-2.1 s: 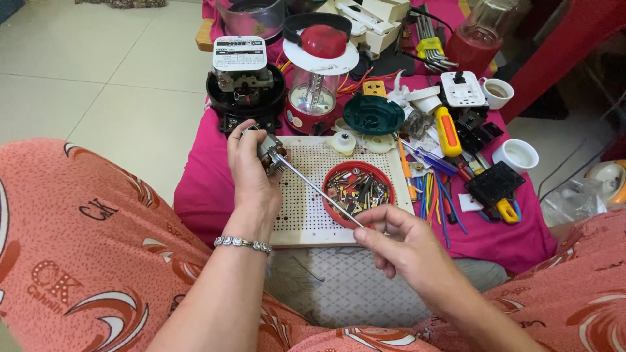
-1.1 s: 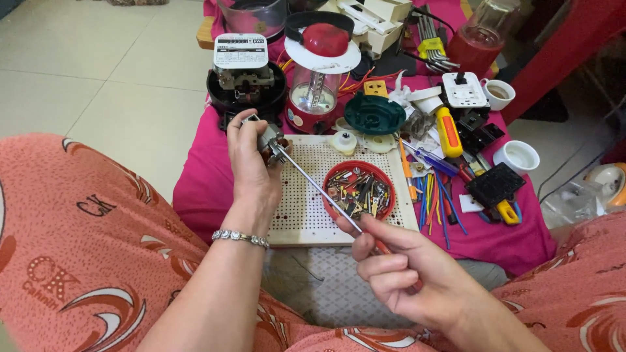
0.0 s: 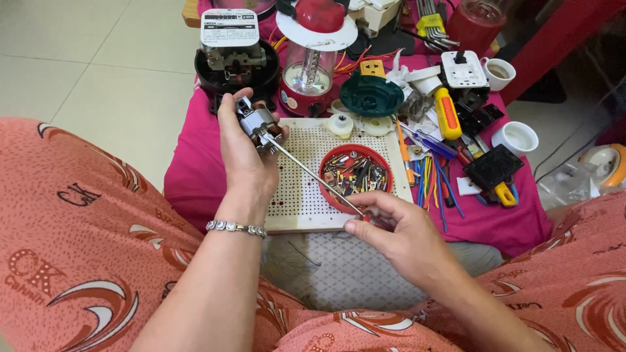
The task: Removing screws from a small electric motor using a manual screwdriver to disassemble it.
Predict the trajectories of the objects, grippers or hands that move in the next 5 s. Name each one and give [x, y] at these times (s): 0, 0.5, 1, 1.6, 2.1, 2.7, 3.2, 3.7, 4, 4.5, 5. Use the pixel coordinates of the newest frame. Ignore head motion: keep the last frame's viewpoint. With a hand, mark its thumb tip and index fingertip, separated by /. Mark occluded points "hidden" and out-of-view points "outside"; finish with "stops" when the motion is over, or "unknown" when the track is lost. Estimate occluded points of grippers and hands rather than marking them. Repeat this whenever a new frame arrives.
long red-handled screwdriver: [338, 196] [341, 184] [339, 203] [336, 206] [337, 187] [343, 181] [343, 180] [339, 188] [339, 193] stops
left hand: [226, 99]/[246, 91] [234, 98]/[252, 96] [226, 91]/[247, 84] [231, 96]/[247, 89] [233, 91]/[246, 85] [242, 106]/[244, 79] [241, 105]/[239, 82] [239, 105]/[233, 84] [240, 105]/[235, 83] stops
right hand: [350, 230]/[346, 204] [357, 219]/[354, 187] [360, 209]/[331, 209] [356, 213]/[329, 212] [354, 222]/[346, 193] [358, 217]/[360, 200] [367, 212]/[361, 196] [362, 218]/[357, 208] [368, 206]/[349, 205] [369, 206]/[351, 209] [369, 203]/[345, 212]

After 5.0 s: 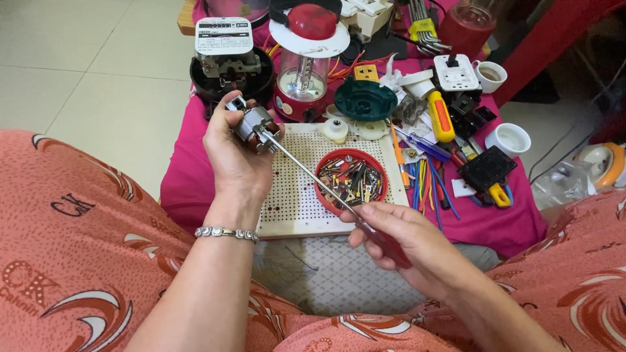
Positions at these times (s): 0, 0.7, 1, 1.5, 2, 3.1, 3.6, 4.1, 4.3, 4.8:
left hand: [236, 114]/[233, 92] [244, 110]/[234, 95] [244, 113]/[234, 96] [246, 115]/[236, 98] stops
right hand: [364, 207]/[342, 217] [356, 215]/[345, 205] [360, 211]/[344, 203] [367, 206]/[351, 210] [361, 212]/[352, 212] [362, 210]/[344, 205] [365, 204]/[350, 212] [366, 202]/[351, 214] [352, 220]/[344, 207] [354, 221]/[348, 218]

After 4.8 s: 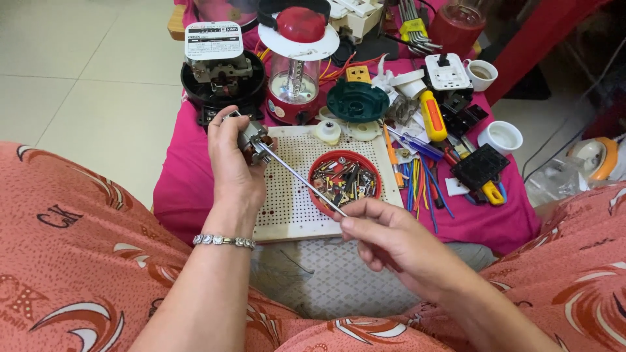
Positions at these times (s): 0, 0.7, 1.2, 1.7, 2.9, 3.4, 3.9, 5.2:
right hand: [347, 225]/[342, 222] [360, 211]/[340, 227] [361, 207]/[345, 220] [359, 207]/[336, 220] [348, 221]/[341, 207] [348, 222]/[339, 206] [363, 208]/[341, 203] [357, 214]/[336, 216]

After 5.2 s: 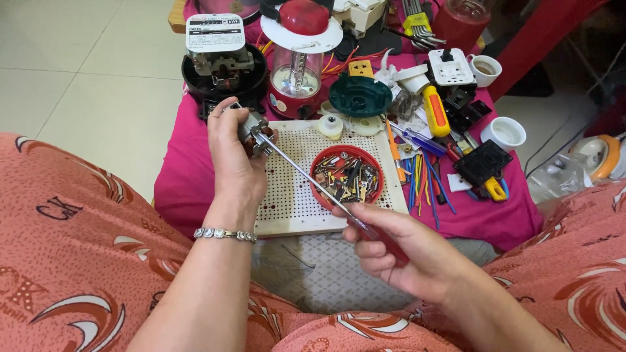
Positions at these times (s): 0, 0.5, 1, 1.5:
small metal electric motor: [254, 131] [254, 129] [258, 129] [263, 120]
left hand: [239, 113]/[233, 97] [233, 113]/[235, 95] [248, 105]/[238, 95] [241, 96]/[248, 86]
right hand: [359, 209]/[338, 212] [356, 212]/[339, 214] [352, 214]/[325, 199] [357, 203]/[322, 196]

